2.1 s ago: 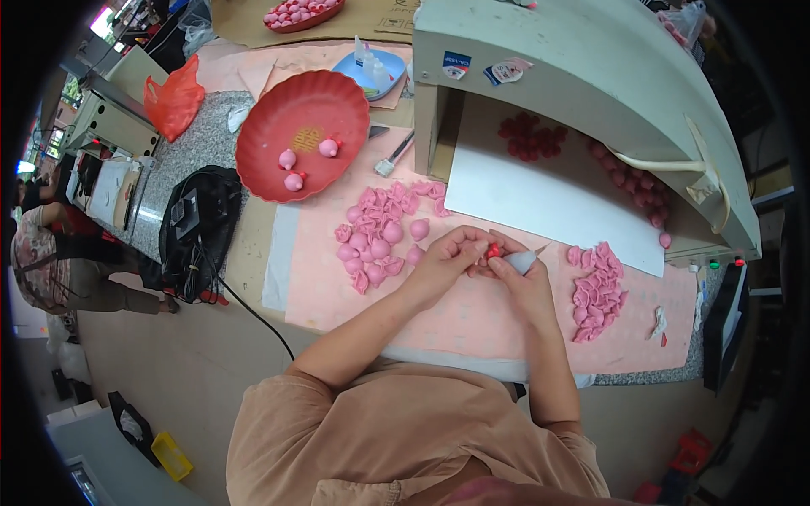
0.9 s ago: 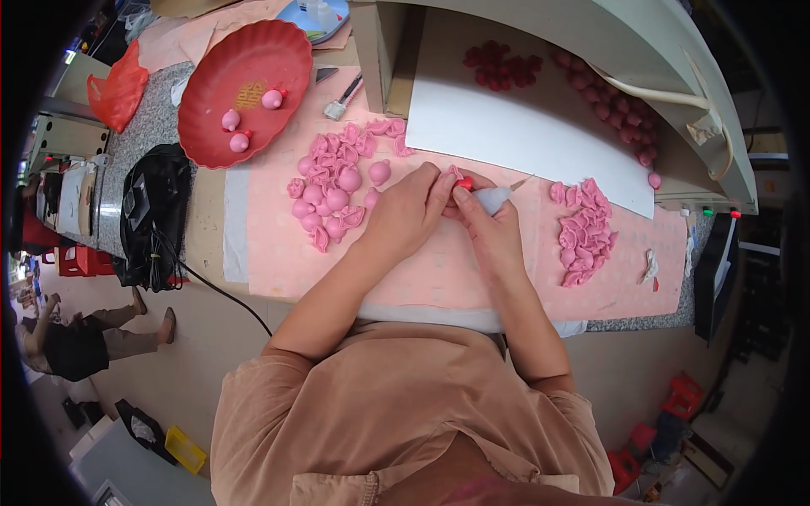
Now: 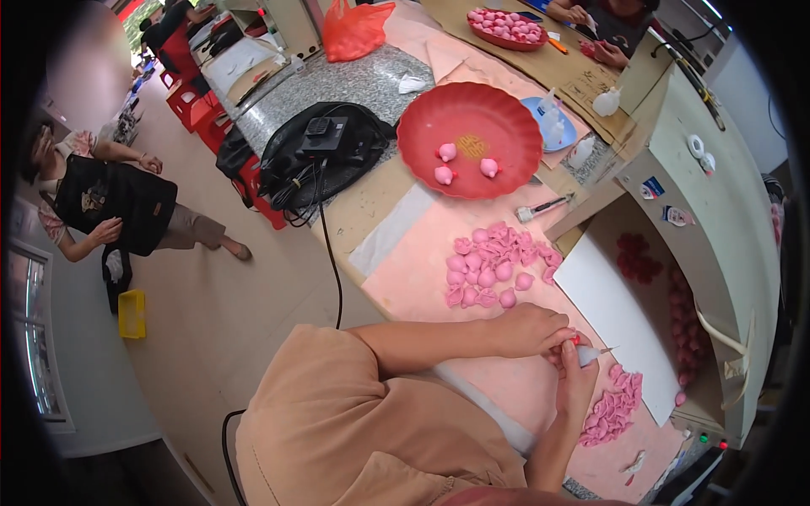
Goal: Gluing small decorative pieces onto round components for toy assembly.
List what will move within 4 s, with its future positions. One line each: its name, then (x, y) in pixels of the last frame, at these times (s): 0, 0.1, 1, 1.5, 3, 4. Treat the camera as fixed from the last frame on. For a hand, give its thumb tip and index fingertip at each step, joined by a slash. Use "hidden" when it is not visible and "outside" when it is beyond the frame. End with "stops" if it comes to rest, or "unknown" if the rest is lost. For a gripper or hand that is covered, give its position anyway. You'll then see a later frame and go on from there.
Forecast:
translucent glue bottle: (587, 355) (584, 353) (596, 338) (616, 351) (600, 345) (600, 346)
red toy feet piece: (577, 340) (573, 337) (558, 298) (557, 309) stops
pink toy half shell: hidden hidden (567, 289) (564, 316) stops
left hand: (567, 334)/(555, 329) (565, 333)/(552, 330) (556, 276)/(571, 276) (556, 296)/(569, 304) stops
right hand: (567, 341)/(564, 332) (565, 339)/(563, 331) (579, 336)/(590, 324) (617, 349)/(619, 346) (592, 338)/(602, 341) (591, 339)/(602, 341)

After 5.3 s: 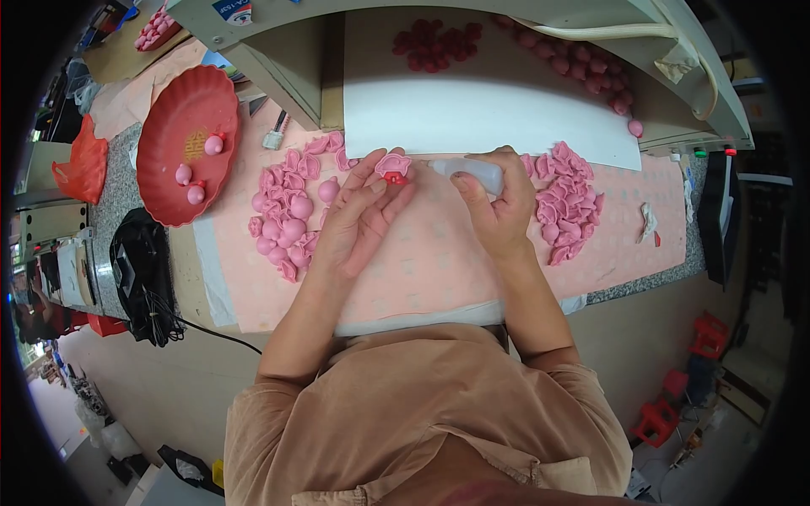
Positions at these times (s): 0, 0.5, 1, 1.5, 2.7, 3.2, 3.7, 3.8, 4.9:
translucent glue bottle: (471, 175) (472, 175) (471, 175) (466, 179) (462, 179) (462, 170) (466, 170) (477, 166) (483, 189)
red toy feet piece: (394, 177) (392, 177) (392, 174) (395, 174) (393, 175) (396, 176) (395, 176) (397, 176) (367, 168)
left hand: (379, 183)/(384, 153) (378, 182)/(383, 151) (378, 182)/(381, 149) (379, 180)/(382, 149) (376, 175)/(390, 149) (377, 176)/(393, 151) (378, 176)/(392, 151) (379, 176)/(393, 151) (350, 167)/(371, 153)

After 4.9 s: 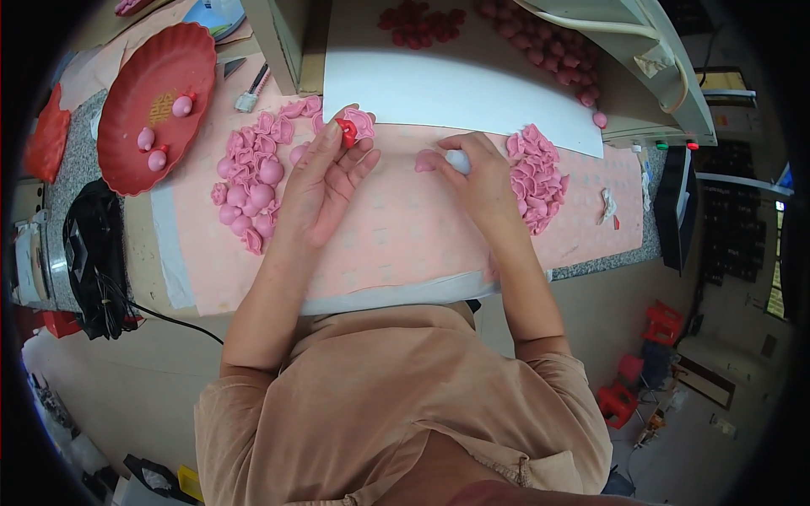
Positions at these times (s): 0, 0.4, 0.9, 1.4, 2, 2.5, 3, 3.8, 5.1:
translucent glue bottle: (457, 161) (422, 181) (447, 165) (434, 165) (444, 166) (424, 156) (416, 155) (414, 158) (410, 168)
red toy feet piece: (346, 132) (346, 132) (368, 143) (377, 149) (374, 152) hidden hidden (363, 142) (366, 146)
pink toy half shell: (359, 124) (359, 123) (381, 137) (384, 141) (390, 149) (360, 150) (357, 152) (365, 148) (363, 156)
pink rounded toy half shell: (424, 162) (412, 162) (401, 141) (393, 145) (402, 148) (370, 148) (366, 150) (375, 149) (375, 154)
left hand: (328, 128)/(350, 117) (331, 131)/(350, 122) (353, 139)/(373, 128) (364, 142)/(383, 131) (383, 163)/(387, 134) (346, 168)/(343, 137) (339, 169)/(342, 140) (367, 160)/(355, 132) (367, 167)/(353, 140)
right hand: (435, 161)/(441, 145) (416, 187)/(417, 155) (407, 164)/(408, 128) (397, 163)/(395, 127) (397, 172)/(401, 139) (389, 160)/(381, 131) (390, 158)/(389, 131) (378, 155)/(370, 128) (383, 162)/(371, 135)

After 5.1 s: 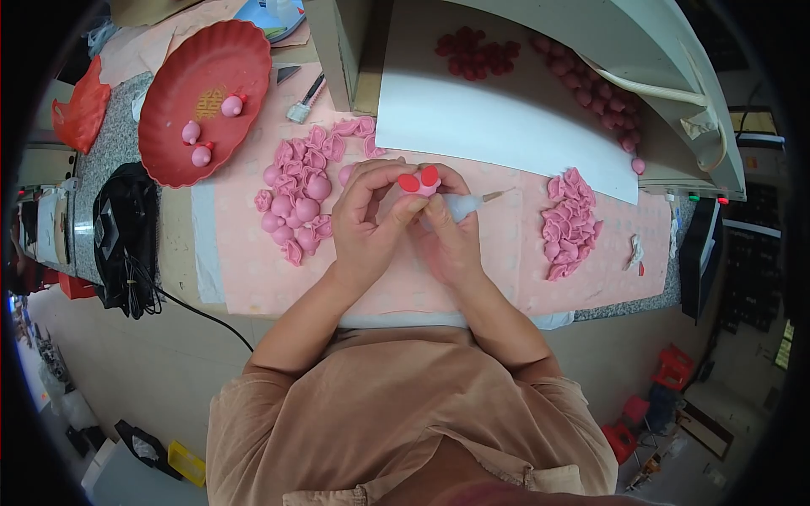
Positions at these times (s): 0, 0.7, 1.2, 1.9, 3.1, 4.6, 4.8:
translucent glue bottle: (458, 206) (444, 204) (461, 201) (472, 186) (471, 182) (471, 186) (462, 193)
red toy feet piece: (419, 180) (435, 177) (417, 159) (413, 157) (424, 159) (424, 161) (414, 167)
pink toy half shell: (415, 188) (421, 187) (418, 171) (415, 168) (421, 174) (417, 171) (407, 173)
pink rounded toy half shell: (427, 188) (417, 182) (427, 173) (420, 169) (428, 175) (424, 175) (412, 176)
left hand: (418, 200)/(407, 172) (421, 202)/(410, 168) (409, 178)/(414, 149) (401, 171)/(402, 146) (418, 183)/(419, 155) (414, 183)/(414, 162) (414, 185)/(407, 161)
right hand: (434, 199)/(424, 168) (443, 188)/(421, 164) (424, 188)/(431, 155) (437, 175)/(431, 157) (438, 177)/(434, 164) (435, 182)/(433, 164) (425, 185)/(425, 165)

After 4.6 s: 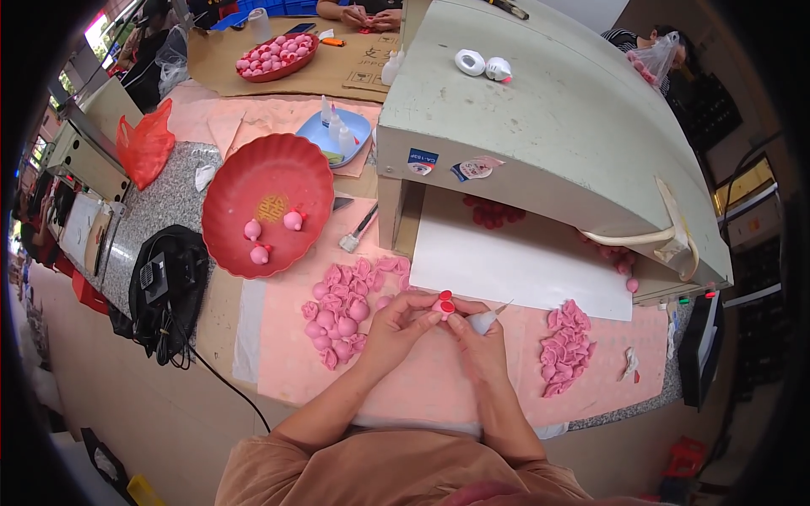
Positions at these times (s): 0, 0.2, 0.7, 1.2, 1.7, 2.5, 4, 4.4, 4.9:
translucent glue bottle: (481, 321) (474, 327) (473, 329) (467, 340) (542, 341) (524, 303) (498, 321) (491, 318) (479, 326)
red toy feet piece: (445, 301) (437, 305) (357, 283) (283, 259) stops
pink toy half shell: (439, 307) (431, 309) (353, 277) (282, 245) stops
pink rounded toy half shell: (444, 311) (435, 312) (358, 278) (287, 246) stops
red toy feet piece: hidden hidden hidden hidden hidden hidden (471, 306) (466, 303) (457, 314)
pink toy half shell: hidden hidden hidden hidden hidden hidden (441, 296) (439, 302) (447, 312)
left hand: (436, 318)/(437, 300) (436, 320)/(432, 299) (271, 253)/(266, 237) outside (494, 505)/(552, 477) (487, 253)/(478, 244) (443, 308)/(441, 289) (435, 303)/(441, 289) (443, 314)/(445, 297)
right hand: (452, 317)/(452, 302) (445, 319)/(446, 303) (446, 317)/(444, 304) (440, 328)/(439, 315) (524, 326)/(524, 316) (504, 293)/(507, 277) (466, 316)/(470, 294) (462, 315)/(463, 297) (455, 321)/(452, 308)

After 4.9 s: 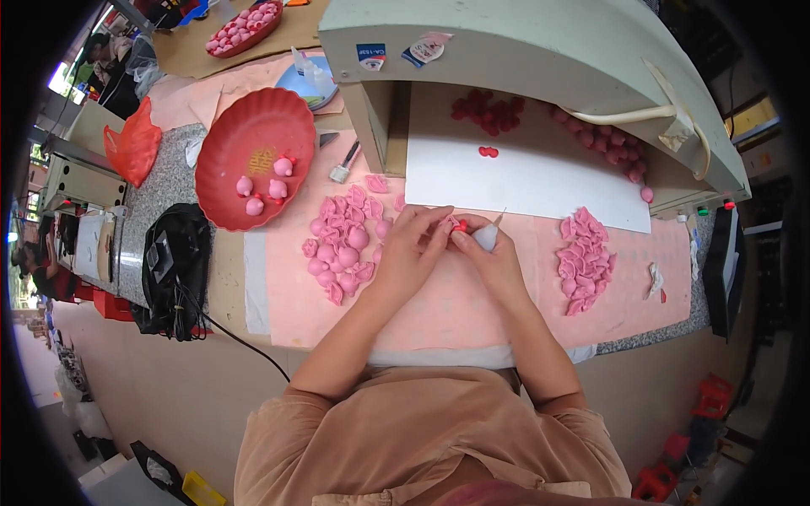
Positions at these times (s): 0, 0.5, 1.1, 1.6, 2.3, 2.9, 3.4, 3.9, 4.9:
translucent glue bottle: (485, 237) (478, 233) (478, 242) (495, 237) (487, 241) (469, 227) (488, 227) (497, 238) (480, 248)
red toy feet piece: (459, 226) (454, 224) (456, 232) (474, 226) (470, 232) (454, 217) (471, 214) (478, 230) (479, 219)
pink toy half shell: (448, 224) hidden hidden hidden hidden (441, 220) (457, 212) (461, 212) (470, 212)
left hand: (443, 227)/(444, 209) (442, 224)/(441, 216) (444, 231)/(434, 232) (457, 231)/(447, 230) (456, 241)/(445, 237) outside (421, 290)/(430, 270) (464, 233)/(451, 234) (468, 230)/(469, 202)
right hand: (458, 233)/(453, 221) (453, 231)/(445, 223) (451, 241)/(445, 234) (467, 232)/(461, 225) (463, 235)/(456, 234) (451, 228)/(443, 221) (465, 222)/(459, 213) (470, 236)/(467, 230) (487, 215)/(466, 215)

